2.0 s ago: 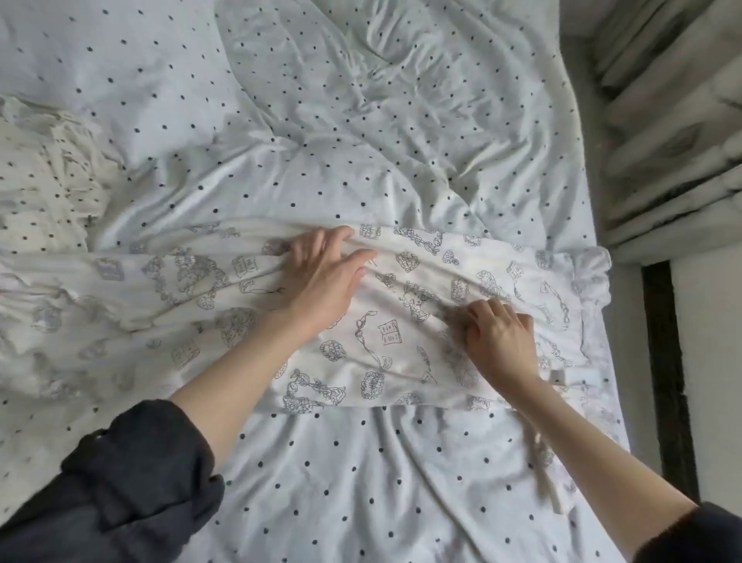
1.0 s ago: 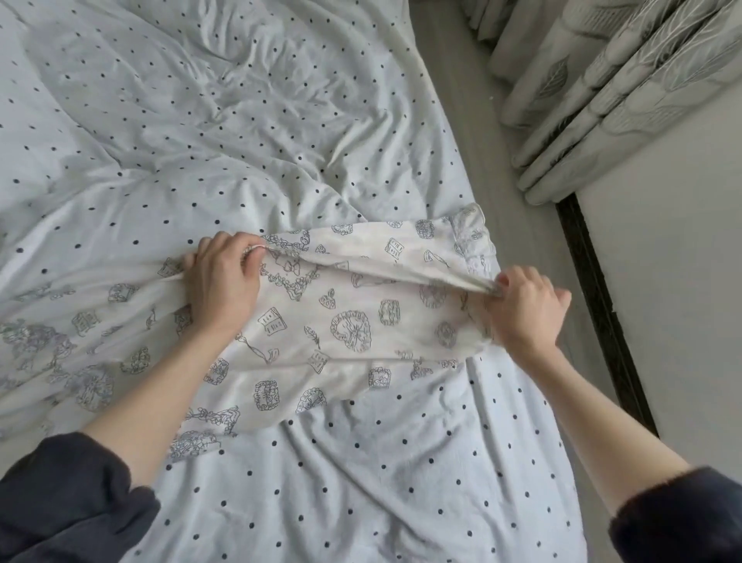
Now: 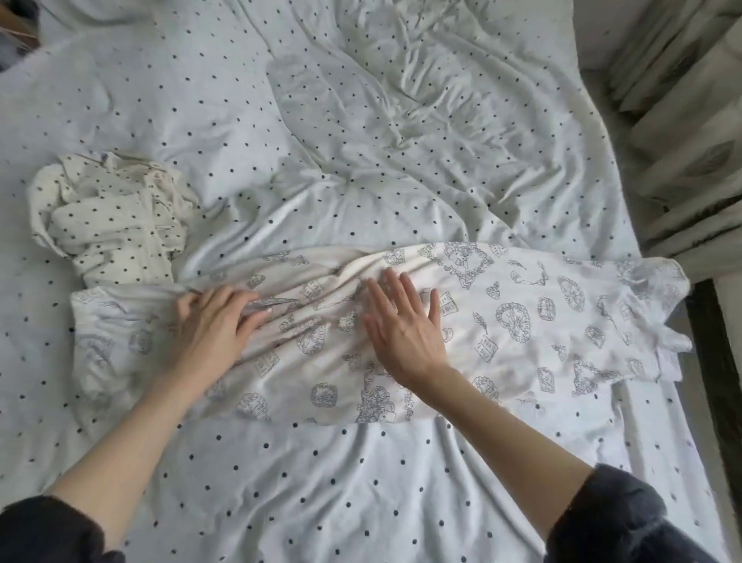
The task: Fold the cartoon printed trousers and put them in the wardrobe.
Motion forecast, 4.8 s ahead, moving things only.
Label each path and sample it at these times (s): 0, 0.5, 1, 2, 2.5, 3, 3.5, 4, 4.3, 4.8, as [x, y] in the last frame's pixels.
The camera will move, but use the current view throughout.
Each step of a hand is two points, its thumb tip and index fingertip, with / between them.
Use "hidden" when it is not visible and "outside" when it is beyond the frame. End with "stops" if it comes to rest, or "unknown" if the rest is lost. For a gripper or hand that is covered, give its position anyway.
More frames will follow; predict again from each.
white cartoon printed trousers: [377, 331] [338, 338] [277, 342] [398, 334] [390, 335] [450, 331] [494, 327] [533, 321] [579, 321] [567, 324]
left hand: [259, 318]/[250, 303] [138, 283]/[128, 269] [101, 360]/[110, 365] [290, 339]/[307, 333] [214, 326]/[225, 321] [312, 294]/[311, 267] [364, 318]/[339, 306] [426, 304]/[418, 269] [560, 313]/[561, 288] [513, 319]/[494, 303]
right hand: [365, 311]/[369, 273] [207, 329]/[223, 286] [139, 357]/[147, 320] [318, 324]/[321, 307] [255, 351]/[266, 311] [386, 307]/[375, 297] [441, 343]/[440, 309] [470, 328]/[455, 313] [605, 311]/[584, 304] [553, 347]/[559, 319]

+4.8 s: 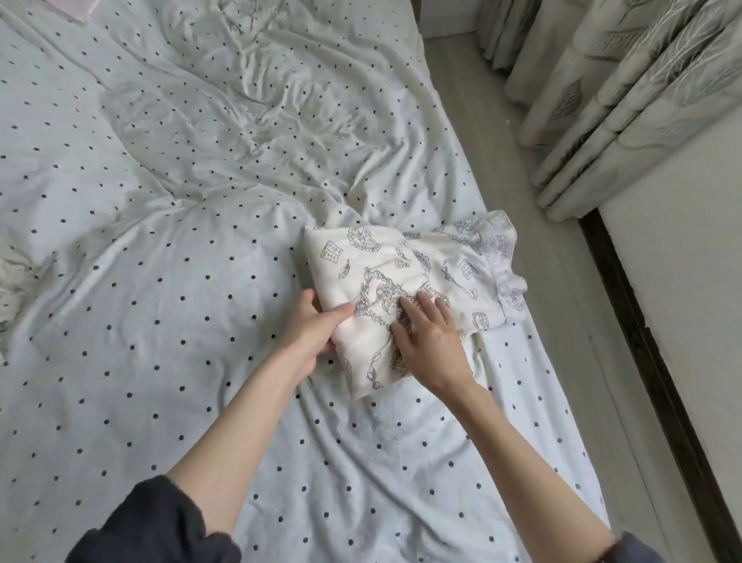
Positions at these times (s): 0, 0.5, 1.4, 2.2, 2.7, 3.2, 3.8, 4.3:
white cartoon printed trousers: [406, 296] [279, 330] [334, 329] [234, 384] [237, 385] [259, 463] outside hidden
left hand: [354, 304]/[339, 293] [228, 299]/[216, 267] [317, 340]/[310, 298] [161, 367]/[159, 363] [173, 398]/[179, 388] [167, 465]/[179, 447] unknown
right hand: [393, 321]/[402, 292] [282, 333]/[273, 322] [332, 349]/[332, 314] [296, 337]/[310, 331] [289, 351]/[299, 348] [328, 448]/[335, 452] unknown

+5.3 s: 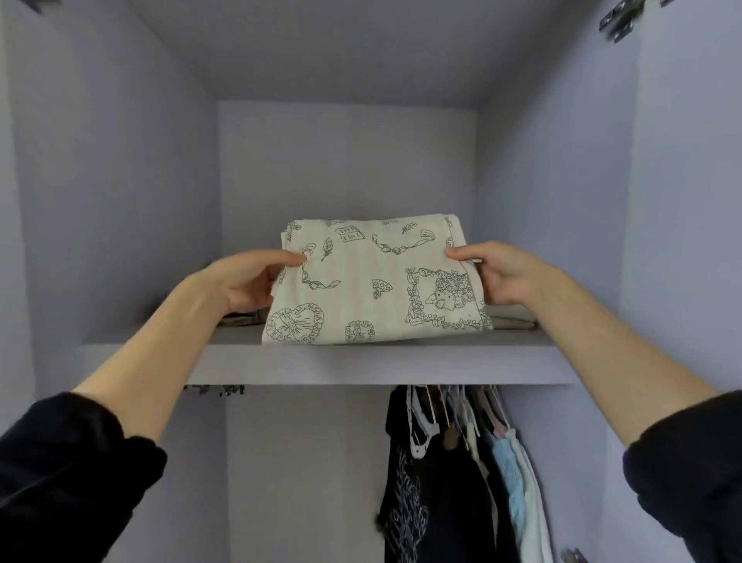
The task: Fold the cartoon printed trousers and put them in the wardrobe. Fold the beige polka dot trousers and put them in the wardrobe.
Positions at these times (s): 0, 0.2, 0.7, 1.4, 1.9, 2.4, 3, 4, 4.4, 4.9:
white cartoon printed trousers: [373, 281] [370, 252] [362, 295] [330, 296] hidden hidden hidden hidden hidden hidden
left hand: [306, 267]/[311, 268] [317, 243]/[315, 247] [363, 282]/[366, 276] [441, 395]/[463, 377] unknown
right hand: [441, 259]/[434, 258] [419, 241]/[420, 241] [377, 277]/[371, 280] [554, 429]/[540, 408] unknown

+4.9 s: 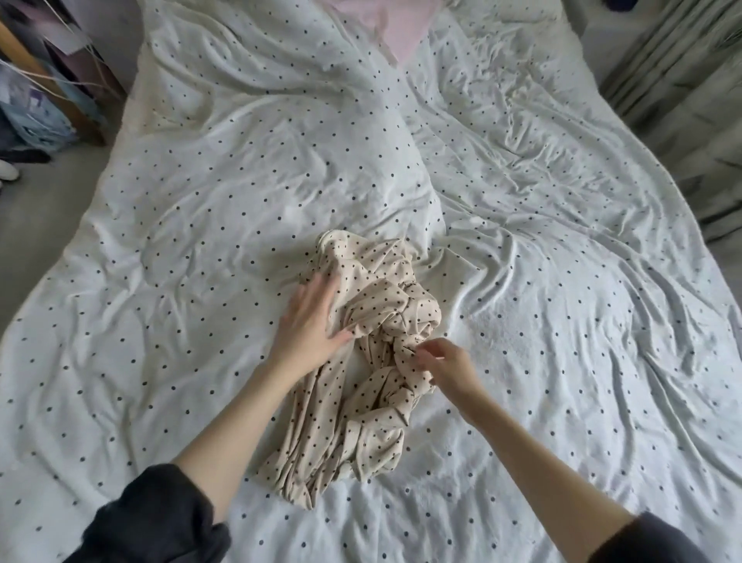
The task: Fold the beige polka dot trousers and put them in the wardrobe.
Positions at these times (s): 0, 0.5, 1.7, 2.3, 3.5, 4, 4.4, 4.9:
beige polka dot trousers: [362, 362] [354, 370] [326, 386] [311, 369] hidden outside [525, 287] [455, 324]
left hand: [352, 330]/[336, 268] [353, 435]/[330, 443] [206, 384]/[196, 369] [192, 242]/[192, 243] unknown
right hand: [416, 350]/[413, 348] [384, 339]/[406, 322] [314, 341]/[330, 317] [415, 173]/[420, 210] unknown

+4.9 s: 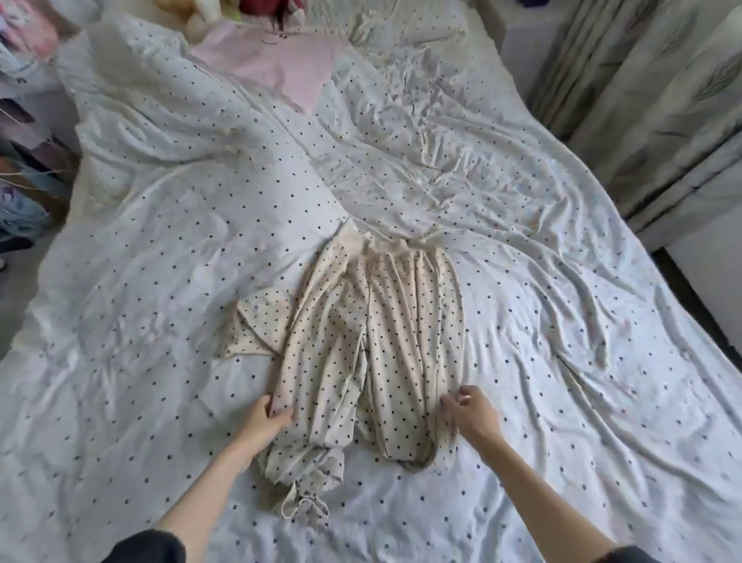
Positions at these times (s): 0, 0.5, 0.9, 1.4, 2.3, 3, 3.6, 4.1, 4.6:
beige polka dot trousers: [369, 354] [369, 355] [373, 349] [371, 342] [359, 342] [353, 391] [336, 411] [332, 399] [332, 399]
left hand: [293, 407]/[274, 397] [278, 383]/[272, 396] [263, 362]/[257, 385] [250, 393]/[260, 395] outside outside outside outside outside/[295, 552]
right hand: [444, 394]/[452, 394] [352, 404]/[355, 427] [332, 406]/[337, 409] [290, 442]/[295, 455] outside outside outside outside outside

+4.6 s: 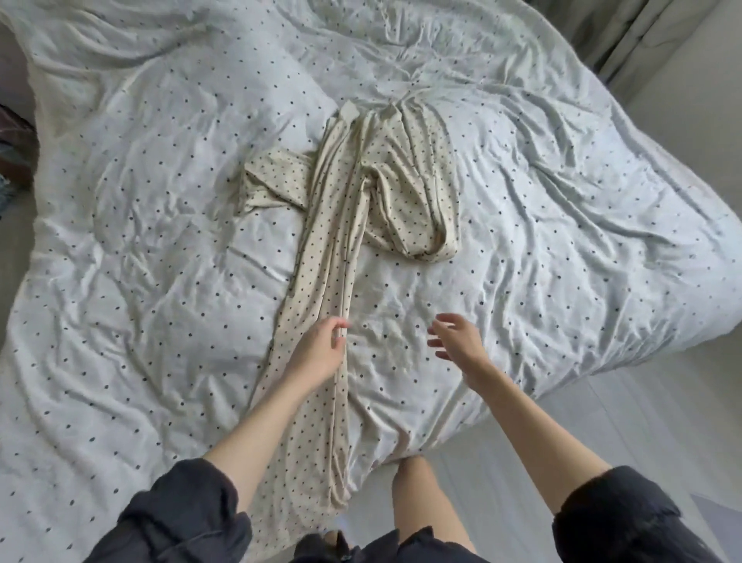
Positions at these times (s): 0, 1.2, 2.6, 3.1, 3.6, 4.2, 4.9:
beige polka dot trousers: [342, 267] [359, 261] [383, 264] [389, 307] [377, 367] [376, 361] [371, 349]
left hand: [342, 334]/[348, 319] [436, 316]/[424, 323] [470, 362]/[460, 358] [406, 447]/[400, 453] [387, 526]/[387, 529] outside [266, 369]/[276, 362]
right hand: [435, 323]/[434, 317] [437, 289]/[440, 288] [533, 343]/[543, 359] [514, 394]/[525, 417] [493, 525]/[502, 541] outside [411, 376]/[413, 367]

